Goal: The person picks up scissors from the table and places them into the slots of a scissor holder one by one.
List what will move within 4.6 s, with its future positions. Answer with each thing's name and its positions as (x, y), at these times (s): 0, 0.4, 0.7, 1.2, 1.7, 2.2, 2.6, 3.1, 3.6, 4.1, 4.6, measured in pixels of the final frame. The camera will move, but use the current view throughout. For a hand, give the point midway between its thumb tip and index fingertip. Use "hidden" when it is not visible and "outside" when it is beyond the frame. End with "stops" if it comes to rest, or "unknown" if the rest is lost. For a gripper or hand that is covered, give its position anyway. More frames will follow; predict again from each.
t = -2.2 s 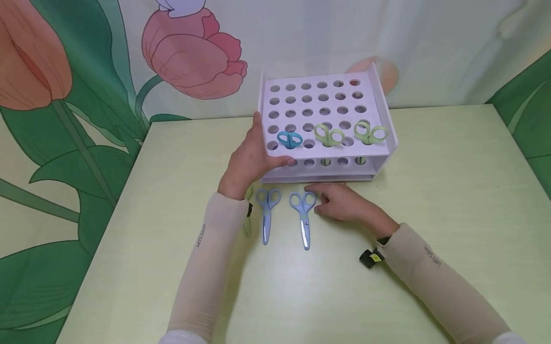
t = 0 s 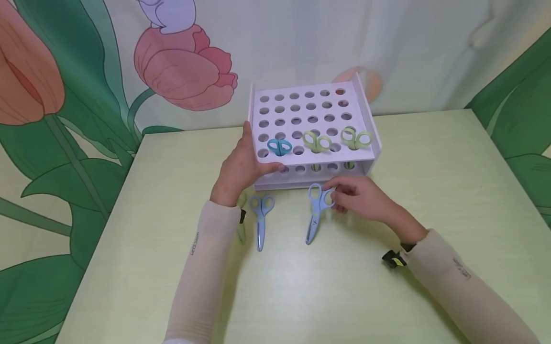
light blue scissors: (317, 210) (332, 193) (347, 185) (360, 160) (378, 111) (373, 96) (366, 105) (359, 113) (353, 122) stops
right hand: (323, 192) (337, 177) (346, 168) (361, 143) (385, 94) (381, 86) (373, 94) (364, 105) (356, 115) (354, 123) (356, 120)

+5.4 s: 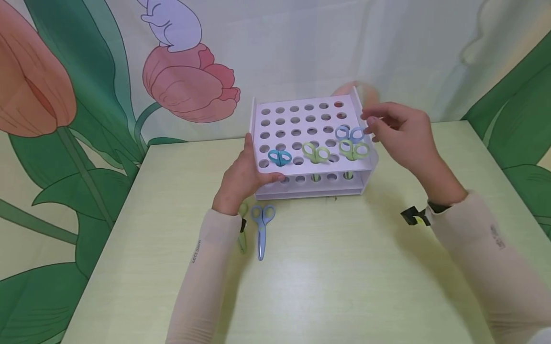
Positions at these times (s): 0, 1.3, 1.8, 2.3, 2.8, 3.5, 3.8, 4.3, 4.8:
light blue scissors: (262, 227) (262, 227) (262, 227) (262, 227) (263, 229) (269, 232) (281, 226) (297, 211) (309, 217)
left hand: (271, 157) (258, 149) (252, 148) stops
right hand: (358, 120) (290, 195) (279, 203) (272, 208) (273, 213) (285, 223) (295, 218) (306, 201) (307, 195)

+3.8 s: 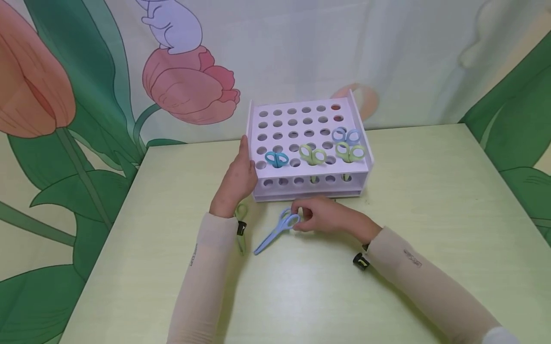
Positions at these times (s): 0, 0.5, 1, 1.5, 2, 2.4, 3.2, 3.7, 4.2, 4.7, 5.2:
light blue scissors: (280, 227) (295, 212) (307, 218) (314, 203) (328, 170) (330, 152) (331, 119) (324, 117) (316, 125) (311, 135) (310, 142)
left hand: (251, 149) (251, 149) (251, 149) (252, 149) (260, 151) (266, 155) stops
right hand: (294, 219) (304, 203) (306, 196) (314, 183) (331, 153) (338, 135) (340, 107) (332, 108) (320, 118) (313, 133) (309, 143)

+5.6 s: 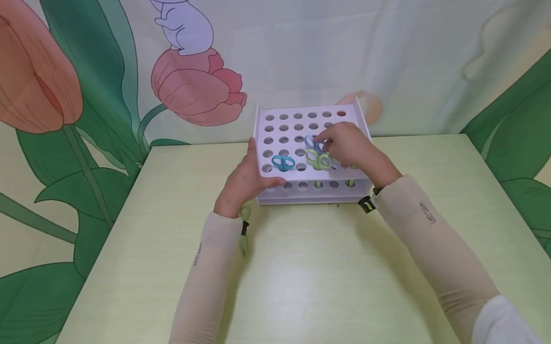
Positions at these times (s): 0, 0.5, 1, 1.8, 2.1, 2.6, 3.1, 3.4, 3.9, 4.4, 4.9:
light green scissors: (244, 229) (244, 229) (244, 229) (244, 229) (244, 229) (244, 229) (251, 223) (250, 217) stops
left hand: (273, 159) (272, 159) (272, 159) (246, 174) (234, 197) (236, 212) stops
right hand: (316, 147) (327, 133) (350, 146) (348, 155) stops

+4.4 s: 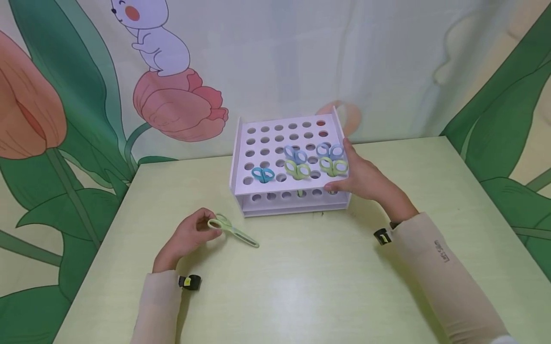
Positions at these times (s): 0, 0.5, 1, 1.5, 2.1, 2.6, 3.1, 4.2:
light green scissors: (231, 229) (230, 231) (228, 227) (215, 213) (213, 202) (213, 173) (226, 151) (259, 154)
left hand: (223, 221) (224, 224) (224, 218) (213, 200) (211, 184) (208, 163) (219, 144) (254, 152)

